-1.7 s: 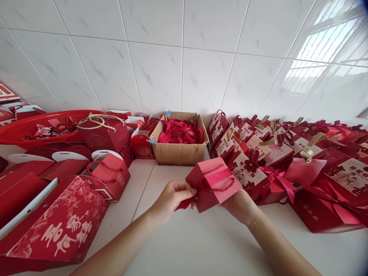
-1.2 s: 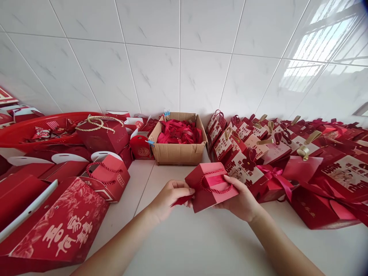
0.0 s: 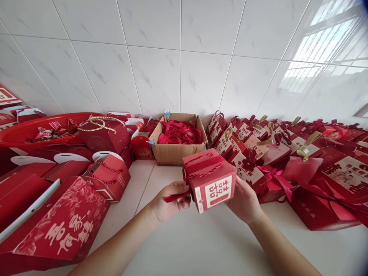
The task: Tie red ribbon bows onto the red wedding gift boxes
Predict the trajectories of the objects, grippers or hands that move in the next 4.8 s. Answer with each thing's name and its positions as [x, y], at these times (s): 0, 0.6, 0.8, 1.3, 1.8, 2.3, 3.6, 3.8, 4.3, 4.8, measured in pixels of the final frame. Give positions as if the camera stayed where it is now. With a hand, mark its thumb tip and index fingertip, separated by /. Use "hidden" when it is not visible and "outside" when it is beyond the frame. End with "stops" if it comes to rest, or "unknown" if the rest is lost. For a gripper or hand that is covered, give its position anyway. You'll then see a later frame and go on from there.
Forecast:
small red gift box with double-happiness print: [209, 180] [210, 183] [211, 184] [205, 183] [212, 185] [197, 188] [194, 201] stops
red satin ribbon: [177, 196] [178, 201] [178, 201] [175, 202] [224, 174] [195, 180] [196, 186] [197, 186] [199, 185] [201, 179]
left hand: [190, 186]/[193, 190] [194, 192]/[193, 197] [193, 192]/[194, 196] [188, 191]/[197, 187] [200, 194]/[203, 196] [177, 172]/[179, 168] [184, 176]/[173, 185] [184, 176]/[172, 185] [181, 172]/[177, 176] [205, 171]/[198, 173]
right hand: [231, 176]/[219, 174] [233, 180]/[221, 175] [236, 184]/[217, 174] [244, 209]/[220, 165] [223, 210]/[217, 173] [201, 208]/[209, 171] [213, 183]/[226, 194] [213, 183]/[225, 194] [219, 185]/[222, 195] [206, 182]/[194, 172]

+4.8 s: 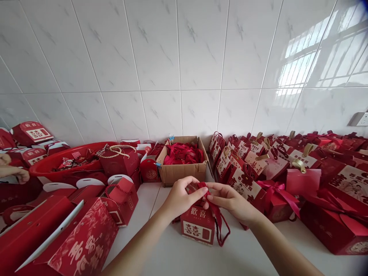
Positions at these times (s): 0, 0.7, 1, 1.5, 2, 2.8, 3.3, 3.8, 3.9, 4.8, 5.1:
small red gift box with double-happiness print: [198, 218] [198, 218] [198, 218] [198, 218] [198, 218] [198, 218] [198, 218] [198, 218] [198, 218] [196, 226] [198, 224]
red satin ribbon: [204, 195] [204, 197] [205, 198] [198, 203] [204, 195] [202, 198] [201, 201] [201, 201] [201, 202] [202, 208] [201, 209]
left hand: [207, 187]/[202, 190] [192, 188]/[187, 192] [194, 198]/[186, 209] [202, 194]/[194, 206] [205, 187]/[203, 186] [200, 200]/[200, 201] [199, 201]/[200, 201] [199, 204]/[201, 202] [198, 204]/[200, 203] [198, 210]/[201, 209] [196, 209]/[200, 210]
right hand: [208, 197]/[198, 189] [205, 196]/[201, 197] [206, 196]/[204, 199] [204, 206]/[195, 204] [203, 200]/[208, 213] [204, 198]/[209, 196] [202, 207]/[198, 202] [203, 205]/[203, 209] [203, 206]/[203, 213] [203, 205]/[200, 218] [208, 207]/[207, 203]

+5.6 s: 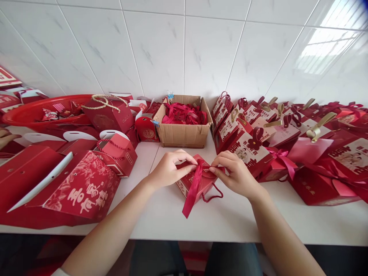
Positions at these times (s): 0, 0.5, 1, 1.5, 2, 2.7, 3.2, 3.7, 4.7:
red satin ribbon: [200, 168] [200, 170] [198, 170] [198, 172] [197, 172] [198, 171] [197, 170] [196, 174] [198, 174]
left hand: [195, 166]/[198, 167] [193, 167]/[200, 167] [193, 169]/[196, 170] [187, 169]/[192, 169] [190, 161]/[195, 164] [190, 171]/[195, 168] [186, 170]/[192, 171] [187, 174]/[195, 175] [191, 173]/[190, 172]
right hand: [212, 168]/[212, 172] [218, 166]/[230, 177] [205, 163]/[195, 168] [212, 167]/[193, 175] [217, 174]/[192, 189] [212, 167]/[199, 168] [207, 166]/[199, 169] [208, 173]/[199, 180] unknown

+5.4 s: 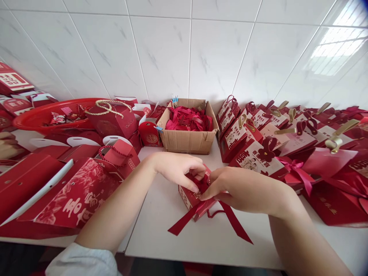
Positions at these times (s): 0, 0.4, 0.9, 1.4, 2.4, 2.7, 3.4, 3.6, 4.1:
left hand: [200, 192]/[196, 184] [201, 187]/[198, 187] [208, 184]/[194, 183] [207, 189]/[194, 180] [212, 182]/[191, 177] [210, 181]/[189, 176] [210, 180]/[190, 179] [212, 176]/[192, 180] [211, 182]/[188, 177]
right hand: [219, 195]/[208, 212] [222, 204]/[209, 217] [210, 175]/[206, 177] [211, 177]/[213, 181] [214, 176]/[217, 179] [217, 175]/[217, 179] [216, 170]/[221, 175] [218, 172]/[221, 176] [221, 168]/[226, 172]

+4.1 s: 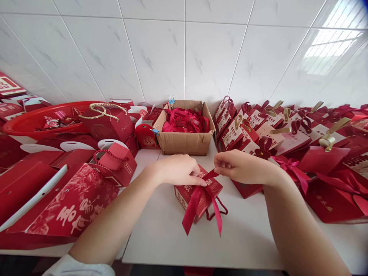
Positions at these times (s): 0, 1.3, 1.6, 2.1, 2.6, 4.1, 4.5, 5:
red satin ribbon: [204, 185] [200, 187] [199, 191] [200, 194] [201, 187] [201, 189] [206, 190] [206, 191]
left hand: [209, 184]/[186, 180] [200, 183]/[193, 179] [198, 175]/[190, 173] [196, 175]/[189, 173] [197, 179]/[192, 179] [205, 170]/[191, 175] [208, 187]/[196, 189] [209, 187]/[196, 188]
right hand: [218, 170]/[223, 174] [197, 182]/[197, 186] [195, 187]/[206, 189] [197, 191]/[208, 194] [208, 174]/[203, 178] [210, 176]/[230, 183] [217, 182]/[228, 186] [220, 180]/[233, 184]

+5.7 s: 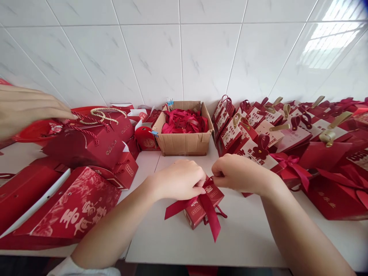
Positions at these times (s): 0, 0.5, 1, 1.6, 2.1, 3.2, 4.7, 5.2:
left hand: [204, 190]/[191, 195] [185, 178]/[175, 182] [201, 187]/[202, 189] [197, 188]/[198, 192] [169, 194]/[165, 187] [187, 181]/[187, 184] [183, 185]/[185, 186] [183, 184]/[184, 187]
right hand: [223, 179]/[231, 180] [221, 190]/[234, 193] [226, 207]/[219, 205] [229, 218]/[223, 220] [237, 173]/[226, 173] [213, 194]/[199, 190] [214, 196]/[197, 195] [213, 196]/[196, 191]

